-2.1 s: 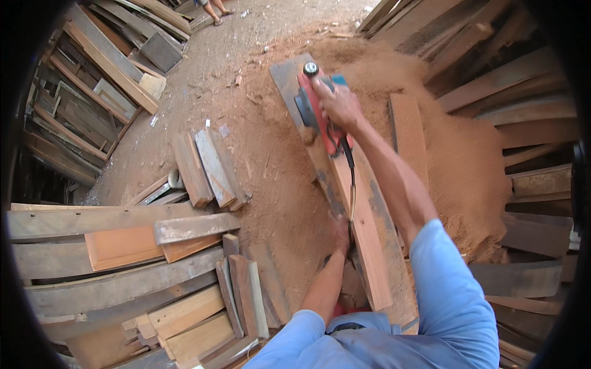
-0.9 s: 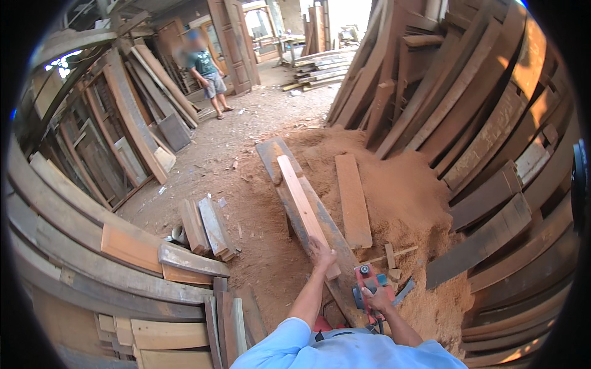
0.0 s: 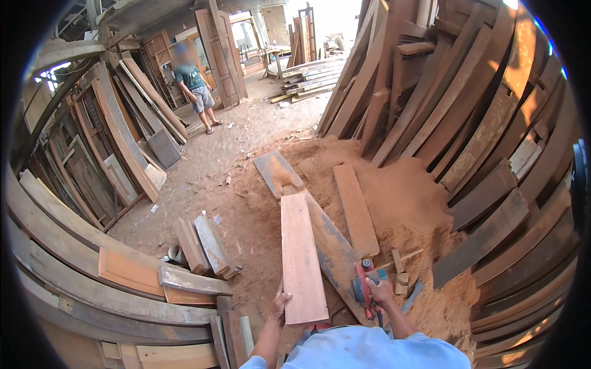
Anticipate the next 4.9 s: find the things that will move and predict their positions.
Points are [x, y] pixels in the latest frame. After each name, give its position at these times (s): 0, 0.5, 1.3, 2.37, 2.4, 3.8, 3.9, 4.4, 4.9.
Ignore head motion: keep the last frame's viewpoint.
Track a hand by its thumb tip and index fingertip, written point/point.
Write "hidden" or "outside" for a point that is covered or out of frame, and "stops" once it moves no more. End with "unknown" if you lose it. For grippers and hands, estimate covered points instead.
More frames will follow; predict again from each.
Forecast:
pale pink wooden plank: [301, 256] [308, 253] [309, 255] [316, 251] [317, 251] [323, 249] stops
yellow and black tape measure: hidden hidden [416, 355] hidden hidden [428, 313] [414, 302] [354, 291] [324, 294]
left hand: [291, 295]/[289, 276] [297, 289]/[298, 278] [294, 281]/[304, 279] [327, 299]/[307, 290] [327, 300]/[308, 290] [335, 301]/[321, 275] [336, 302]/[325, 276] [332, 302]/[329, 278] [326, 288]/[324, 282]
right hand: [368, 279]/[371, 289] [375, 282]/[374, 284] [388, 345]/[407, 332] [401, 337]/[405, 334] [401, 338]/[406, 334] [432, 306]/[431, 307] [422, 296]/[419, 296] [376, 281]/[367, 280] [337, 294]/[337, 289]

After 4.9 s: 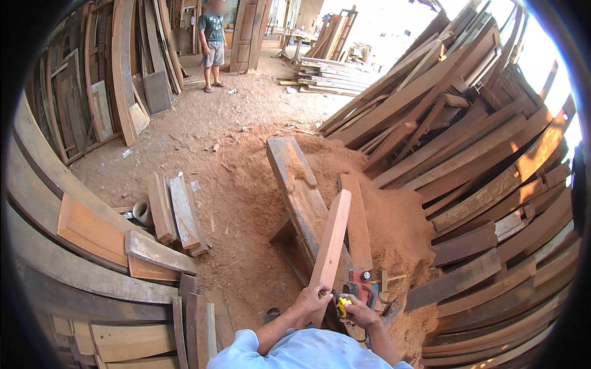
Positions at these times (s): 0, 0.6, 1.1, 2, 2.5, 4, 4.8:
pale pink wooden plank: [330, 254] [328, 257] [326, 256] [305, 257] [312, 259] [311, 255] [285, 282]
yellow and black tape measure: [343, 306] [322, 302] [343, 303] [348, 294] [337, 300] [338, 307] [358, 267]
left hand: [332, 298]/[328, 290] [320, 295]/[316, 298] [299, 279]/[294, 276] [275, 295]/[272, 282] [280, 298]/[276, 294] [287, 297]/[269, 290] [245, 331]/[241, 317]
right hand: [344, 305]/[340, 299] [323, 305]/[326, 303] [342, 303]/[340, 299] [344, 296]/[345, 290] [329, 303]/[329, 299] [331, 306]/[331, 302] [350, 268]/[351, 266]

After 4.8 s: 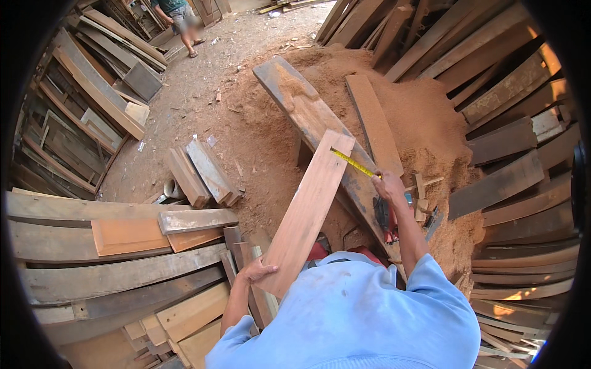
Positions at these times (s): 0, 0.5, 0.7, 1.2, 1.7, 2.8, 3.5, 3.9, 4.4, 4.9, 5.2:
pale pink wooden plank: [307, 209] [307, 206] [308, 206] [308, 206] [309, 204] [327, 212] [310, 207] [307, 203] [334, 154] [336, 150] [332, 145]
yellow and black tape measure: [380, 178] [369, 165] [371, 166] [369, 168] [417, 180] [411, 254] hidden hidden hidden hidden hidden
left hand: [279, 270]/[276, 255] [274, 269]/[271, 257] [272, 269]/[270, 257] [272, 270]/[269, 257] [279, 264]/[277, 250] [310, 267]/[301, 261] [287, 252]/[271, 242] [282, 243]/[274, 236] [304, 178]/[292, 175] [299, 173]/[293, 169] [294, 165]/[283, 159]
right hand: [376, 178]/[378, 177] [363, 167]/[364, 165] [364, 171]/[365, 166] [361, 173]/[363, 169] [409, 180]/[417, 174] [382, 193]/[384, 185] [335, 189]/[332, 194] [329, 187]/[329, 188] [343, 138]/[345, 136] [357, 110]/[373, 109] [351, 99]/[367, 96]

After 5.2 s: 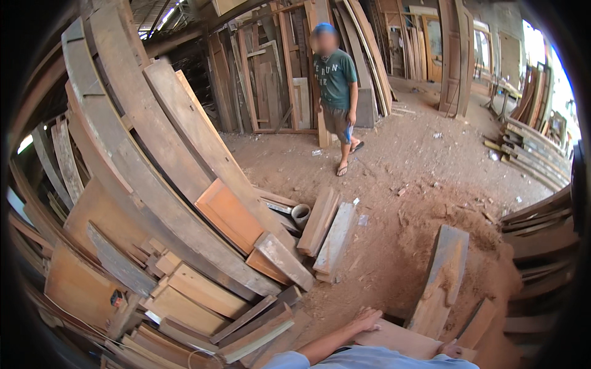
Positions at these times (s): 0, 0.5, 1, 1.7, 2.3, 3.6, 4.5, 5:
left hand: [378, 328]/[379, 315] [358, 327]/[347, 317] [350, 336]/[343, 329] [353, 333]/[349, 325] [351, 335]/[344, 328] stops
right hand: [464, 326]/[474, 335] [457, 338]/[466, 346] [455, 337]/[460, 341] [453, 336]/[458, 338] [438, 332]/[443, 334] stops

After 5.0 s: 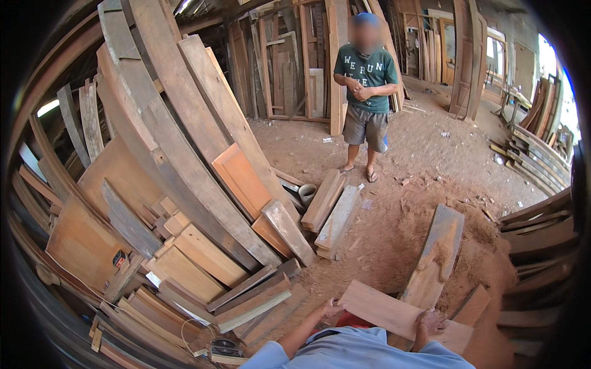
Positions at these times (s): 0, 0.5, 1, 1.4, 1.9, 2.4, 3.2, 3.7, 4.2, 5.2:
left hand: [347, 306]/[337, 299] [358, 305]/[344, 291] [356, 240]/[349, 224] [372, 310]/[379, 288] [374, 305]/[375, 287] [372, 304]/[371, 284] [368, 303]/[365, 284] stops
right hand: [432, 311]/[437, 314] [430, 309]/[444, 311] [424, 308]/[439, 309] [423, 311]/[437, 313] [422, 311]/[436, 313] [419, 311]/[433, 314] stops

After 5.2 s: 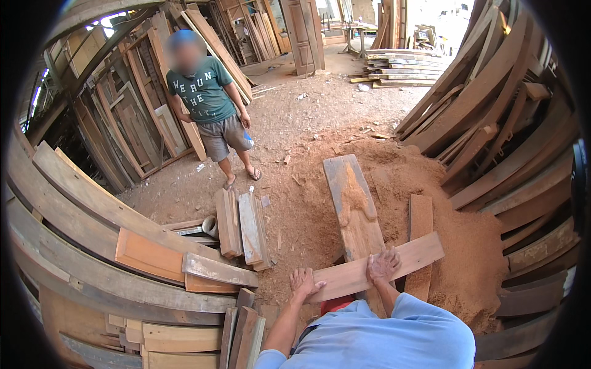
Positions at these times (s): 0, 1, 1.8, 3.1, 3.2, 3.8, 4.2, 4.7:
left hand: [325, 284]/[309, 272] [326, 283]/[307, 270] [301, 282]/[295, 283] [301, 284]/[298, 284] [301, 284]/[297, 285] [302, 286]/[298, 288] stops

